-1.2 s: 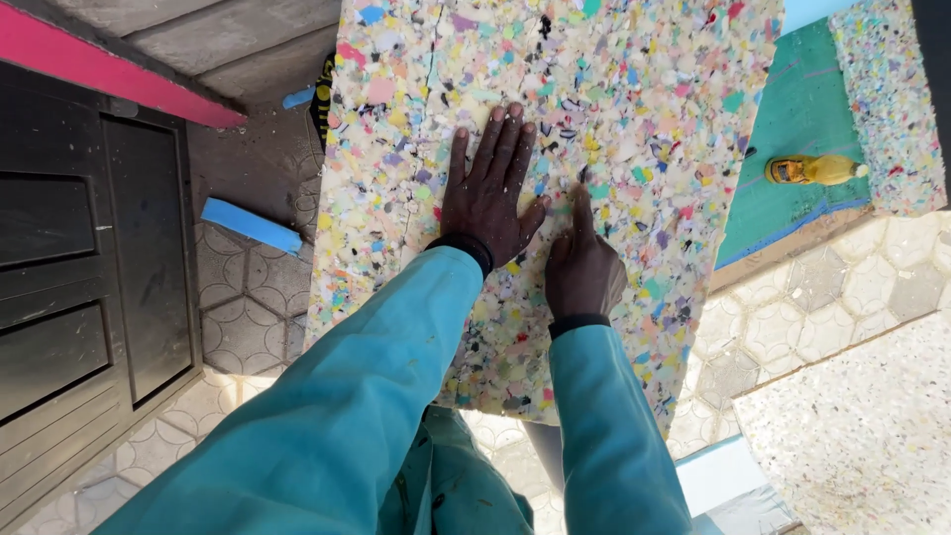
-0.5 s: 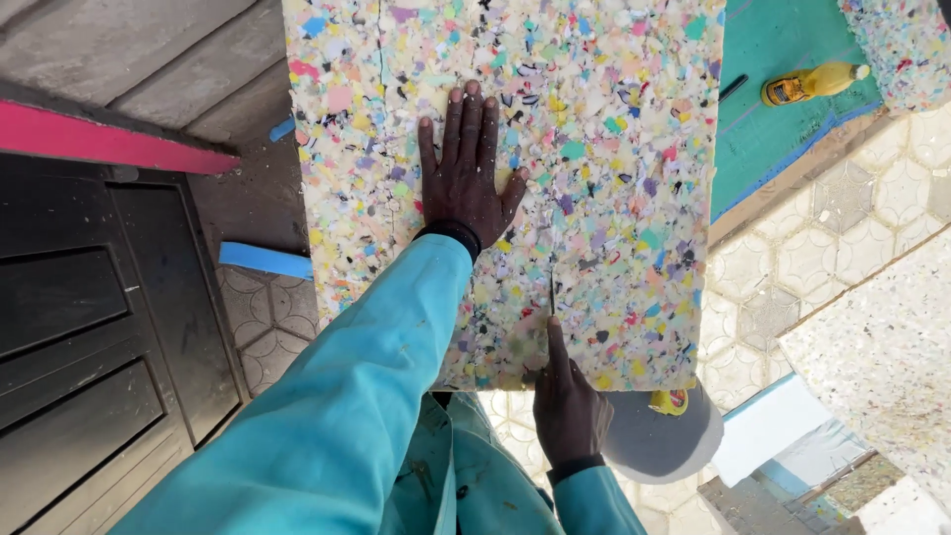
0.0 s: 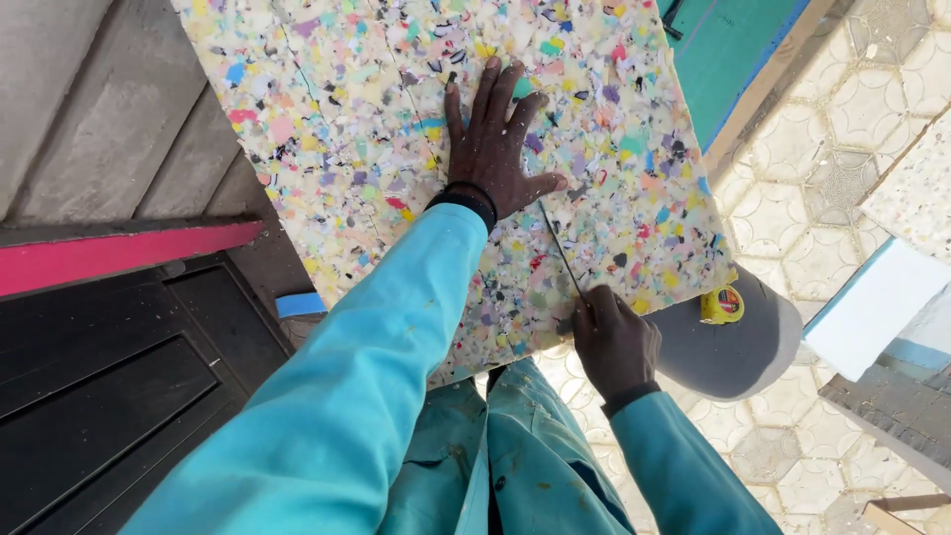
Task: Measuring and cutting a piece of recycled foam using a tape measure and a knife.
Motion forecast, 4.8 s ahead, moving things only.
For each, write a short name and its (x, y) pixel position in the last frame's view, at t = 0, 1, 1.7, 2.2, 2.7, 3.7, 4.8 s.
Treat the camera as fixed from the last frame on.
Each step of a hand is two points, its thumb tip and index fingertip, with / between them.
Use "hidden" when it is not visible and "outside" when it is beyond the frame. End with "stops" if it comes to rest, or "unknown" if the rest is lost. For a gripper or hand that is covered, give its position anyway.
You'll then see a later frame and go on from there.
long thin knife: (563, 256) (571, 295) (609, 383) (718, 363) (687, 135) outside outside
left hand: (564, 182)/(543, 102) (570, 185)/(545, 101) (570, 183)/(547, 98) (577, 280)/(579, 278) (384, 178)/(338, 155) outside outside
right hand: (577, 297)/(586, 306) (581, 330)/(588, 328) (610, 410)/(617, 417) (727, 430)/(723, 435) (703, 224)/(706, 189) outside outside

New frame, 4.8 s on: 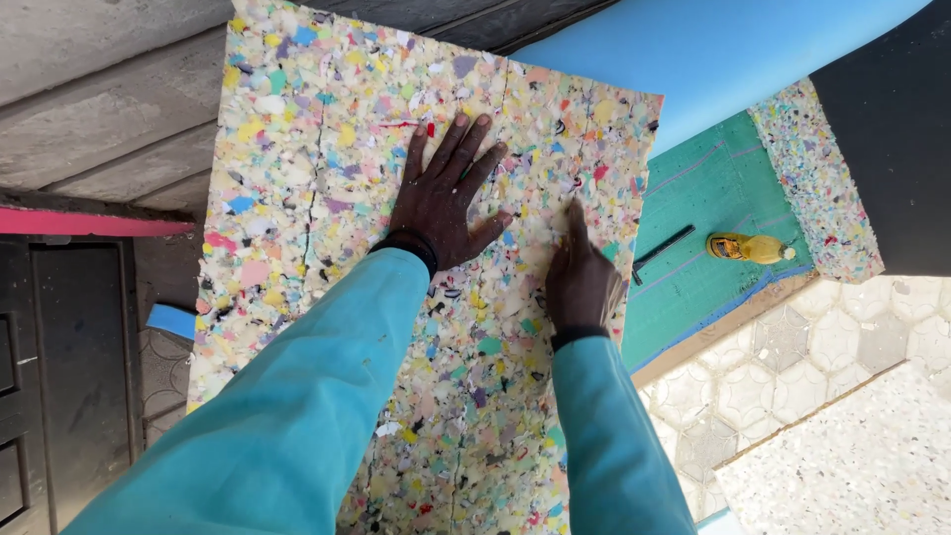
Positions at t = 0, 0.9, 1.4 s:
long thin knife: (575, 190) (563, 271) (563, 279)
right hand: (559, 251)/(566, 208) (559, 332)/(568, 287) (561, 349)/(567, 305)

